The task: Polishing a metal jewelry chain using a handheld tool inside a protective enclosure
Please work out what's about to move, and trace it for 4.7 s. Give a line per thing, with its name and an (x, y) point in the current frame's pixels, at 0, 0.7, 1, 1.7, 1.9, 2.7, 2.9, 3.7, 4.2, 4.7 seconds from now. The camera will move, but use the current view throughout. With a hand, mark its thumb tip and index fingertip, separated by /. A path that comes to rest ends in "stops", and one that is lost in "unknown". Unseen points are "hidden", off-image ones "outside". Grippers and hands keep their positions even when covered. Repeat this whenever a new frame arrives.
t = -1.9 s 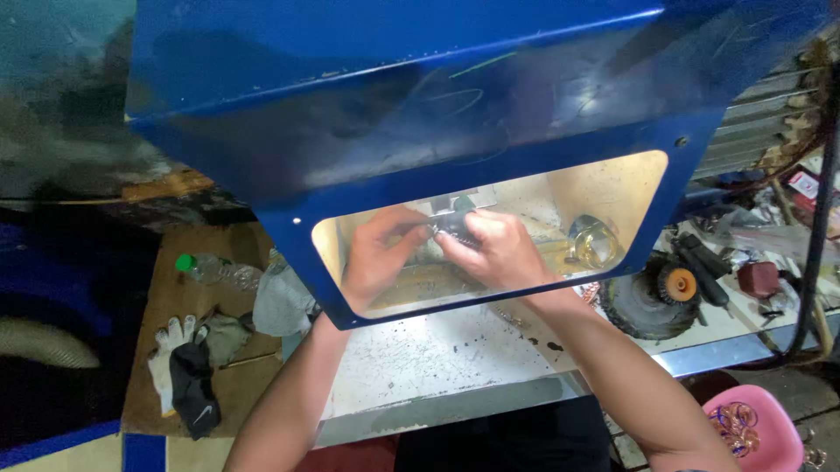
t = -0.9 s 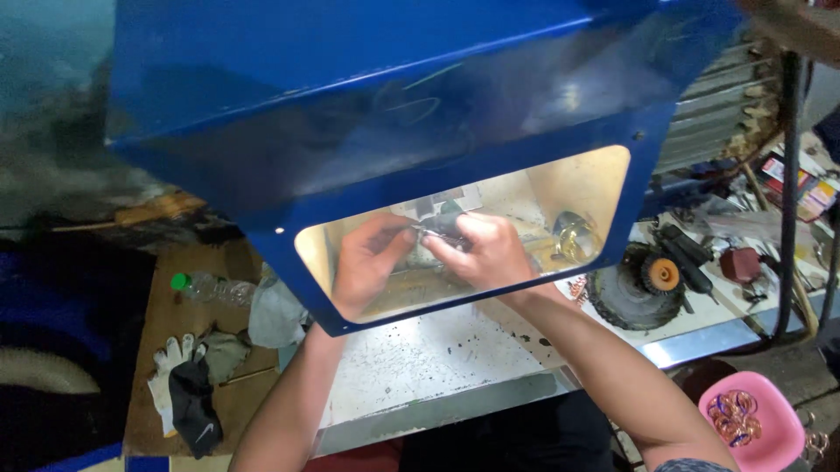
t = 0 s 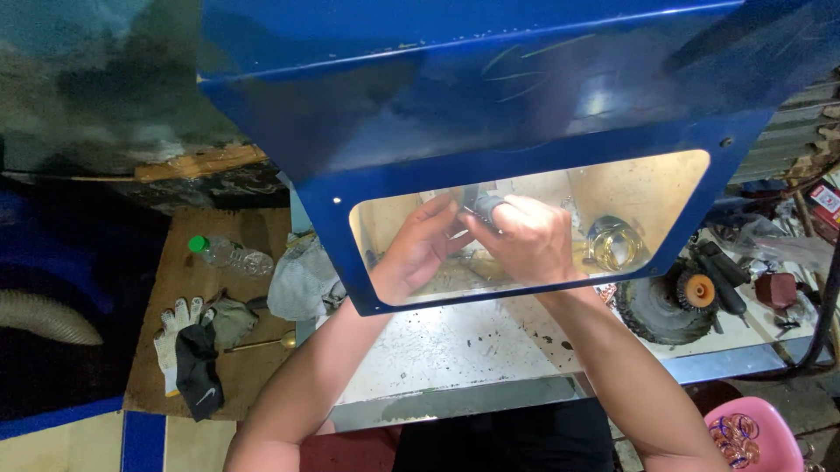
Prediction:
silver chain bracelet: (463, 210) (464, 209) (462, 208) (459, 233) (459, 233) (463, 236) (460, 233) (458, 217) (462, 209) (460, 208)
dark finger guard: (487, 207) (489, 207) (488, 205) (490, 229) (491, 228) (482, 225) (482, 224) (491, 216) (492, 206) (490, 206)
left hand: (457, 203)/(460, 198) (457, 202)/(459, 199) (456, 202)/(457, 198) (453, 235)/(452, 226) (449, 234)/(449, 230) (459, 239)/(463, 231) (460, 240)/(461, 224) (451, 221)/(448, 213) (454, 211)/(456, 206) (455, 210)/(456, 206)
right hand: (467, 211)/(506, 239) (462, 210)/(506, 233) (461, 210)/(508, 237) (467, 235)/(511, 245) (465, 235)/(509, 242) (466, 235)/(506, 245) (464, 235)/(507, 243) (461, 226)/(458, 225) (471, 217)/(468, 211) (469, 217)/(467, 213)

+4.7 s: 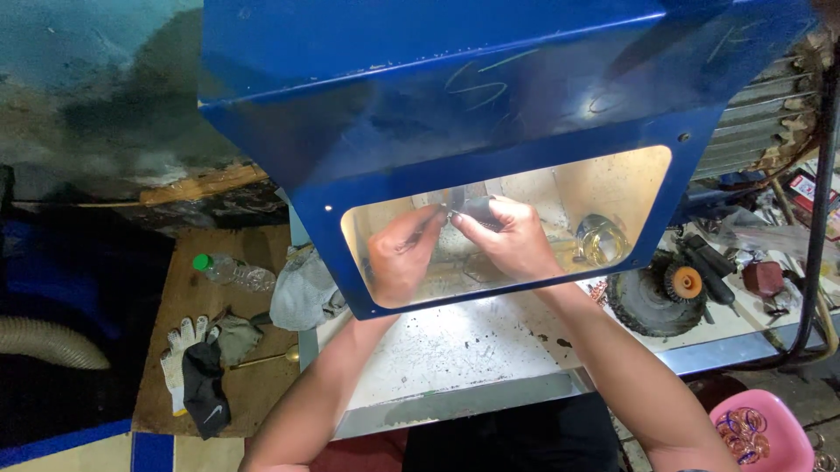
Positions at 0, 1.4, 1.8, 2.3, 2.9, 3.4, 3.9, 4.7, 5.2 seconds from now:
silver chain bracelet: (449, 212) (447, 237) (449, 237) (458, 222) (456, 214) (457, 214) (455, 214) (454, 239) (456, 213)
dark finger guard: (478, 208) (473, 228) (469, 225) (481, 215) (480, 200) (480, 199) (479, 200) (483, 229) (481, 207)
left hand: (444, 214)/(445, 210) (437, 232)/(441, 227) (437, 235)/(443, 226) (455, 225)/(454, 216) (455, 213)/(457, 207) (454, 209)/(455, 204) (450, 211)/(451, 207) (447, 239)/(451, 233) (450, 215)/(445, 209)
right hand: (458, 220)/(456, 217) (451, 239)/(467, 238) (457, 238)/(471, 237) (468, 222)/(493, 235) (469, 206)/(493, 226) (467, 204)/(488, 223) (465, 207)/(485, 226) (462, 239)/(479, 237) (466, 213)/(479, 225)

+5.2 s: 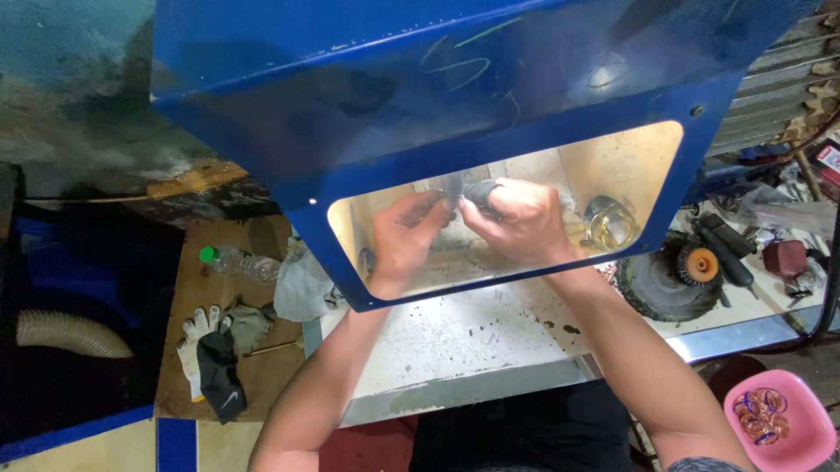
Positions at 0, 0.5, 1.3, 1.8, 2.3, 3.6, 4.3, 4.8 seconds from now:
silver chain bracelet: (454, 199) (458, 198) (450, 221) (450, 223) (453, 224) (429, 311) (420, 321) (429, 317)
dark finger guard: (480, 193) (483, 191) (485, 211) (487, 212) (489, 212) (437, 298) (428, 301) (438, 301)
black sock with white logo: (219, 375) (219, 375) (219, 375) (219, 375) (219, 375) (219, 375) (215, 379) (203, 403)
left hand: (448, 202)/(443, 196) (454, 199)/(448, 193) (446, 225)/(451, 220) (442, 225)/(452, 219) (453, 232)/(450, 209) (417, 334)/(406, 307) (247, 391)/(236, 396) (212, 397)/(204, 402)
right hand: (465, 200)/(478, 212) (468, 194)/(498, 218) (468, 209)/(508, 234) (465, 220)/(483, 236) (465, 222)/(479, 233) (434, 311)/(446, 306) (441, 318)/(449, 305) (448, 321)/(453, 307)

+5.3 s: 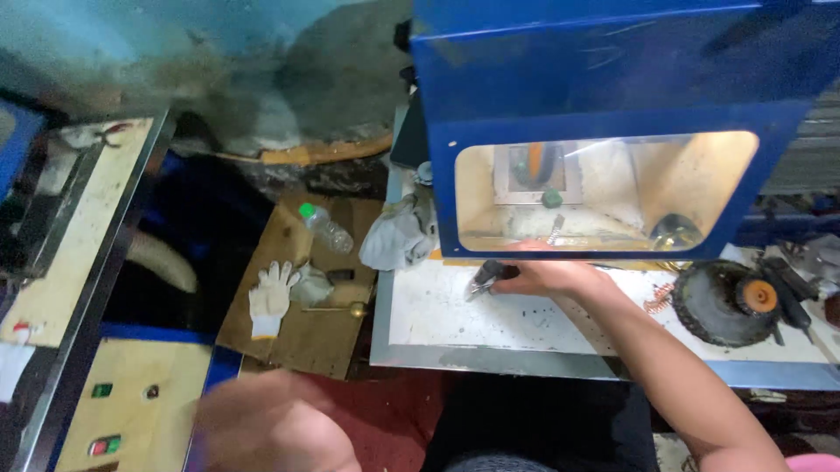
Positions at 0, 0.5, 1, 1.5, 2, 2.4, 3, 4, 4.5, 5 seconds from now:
silver chain bracelet: (478, 287) (498, 240) (526, 216) (525, 205) (530, 186) (527, 184) (520, 203) (523, 225) (523, 226) (528, 218)
dark finger guard: (493, 271) (504, 230) (555, 194) (552, 203) (557, 190) (554, 188) (546, 205) (548, 219) (548, 218) (545, 209)
left hand: outside (513, 272)/(497, 234) (518, 217)/(518, 204) (513, 204)/(513, 193) (521, 185)/(522, 177) (521, 186)/(520, 179) (505, 225)/(506, 200) (312, 278)/(307, 269) (382, 255)/(368, 237) (432, 334)/(435, 297)
right hand: (493, 298)/(508, 284) (502, 271)/(511, 251) (532, 228)/(539, 198) (536, 211)/(553, 218) (540, 189)/(570, 213) (538, 189)/(569, 210) (530, 213)/(564, 222) (535, 229)/(569, 233) (536, 235)/(560, 234) (535, 225)/(558, 224)

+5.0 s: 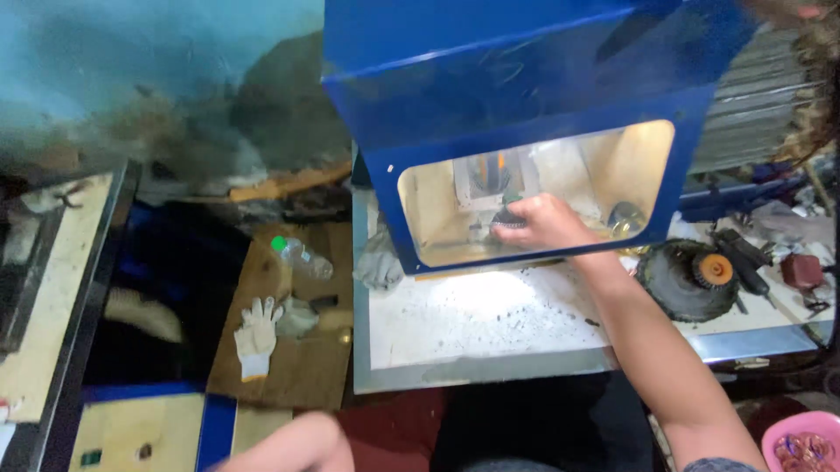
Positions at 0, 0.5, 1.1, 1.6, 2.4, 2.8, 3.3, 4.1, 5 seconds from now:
silver chain bracelet: (491, 228) (489, 220) (487, 194) (486, 195) (493, 221) (499, 230) (494, 241) (479, 210) (488, 190)
dark finger guard: (508, 216) (511, 211) (511, 185) (510, 186) (512, 196) (496, 301) (475, 279) stops
left hand: (394, 365)/(396, 326) (481, 235)/(469, 207) (475, 197)/(477, 188) (473, 196)/(473, 188) (478, 227)/(478, 218) (478, 229)/(474, 218) (484, 245)/(485, 232) (463, 213)/(468, 203) (477, 194)/(477, 185)
right hand: (498, 234)/(521, 229) (499, 227)/(526, 228) (497, 193)/(531, 211) (493, 193)/(527, 210) (519, 200)/(529, 213) (514, 300)/(504, 303) (502, 208)/(513, 193) (493, 224)/(489, 210) (503, 192)/(502, 191)

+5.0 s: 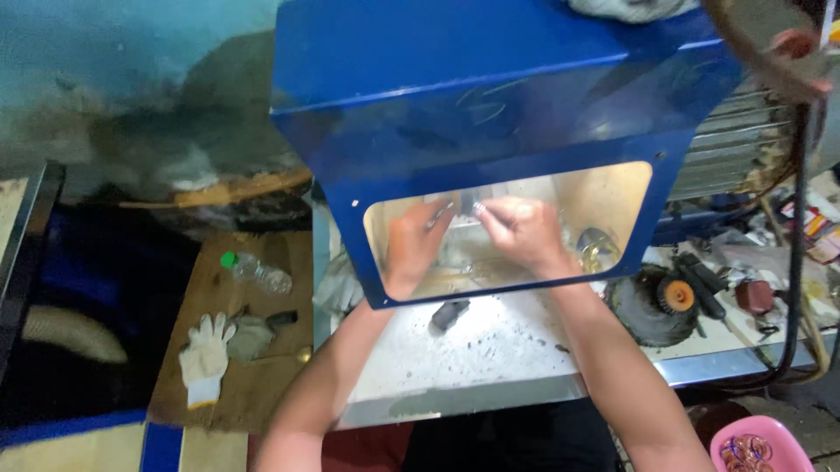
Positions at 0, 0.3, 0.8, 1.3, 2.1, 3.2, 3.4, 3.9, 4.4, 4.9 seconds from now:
silver chain bracelet: (462, 207) (460, 208) (455, 208) (459, 221) (463, 212) (454, 283) (468, 287) (460, 298) (460, 297) (467, 227)
left hand: (450, 210)/(450, 201) (444, 213)/(445, 203) (438, 215)/(438, 206) (449, 229)/(447, 222) (441, 220)/(445, 207) (430, 232)/(449, 225) (456, 264)/(457, 276) (456, 298)/(460, 306) (461, 303)/(462, 306) (456, 239)/(459, 223)
right hand: (478, 210)/(476, 209) (471, 213)/(468, 212) (468, 212)/(472, 216) (469, 224)/(472, 224) (484, 214)/(480, 214) (477, 298)/(469, 296) (482, 304)/(473, 298) (485, 304)/(471, 294) (483, 301)/(470, 293) (481, 233)/(478, 222)

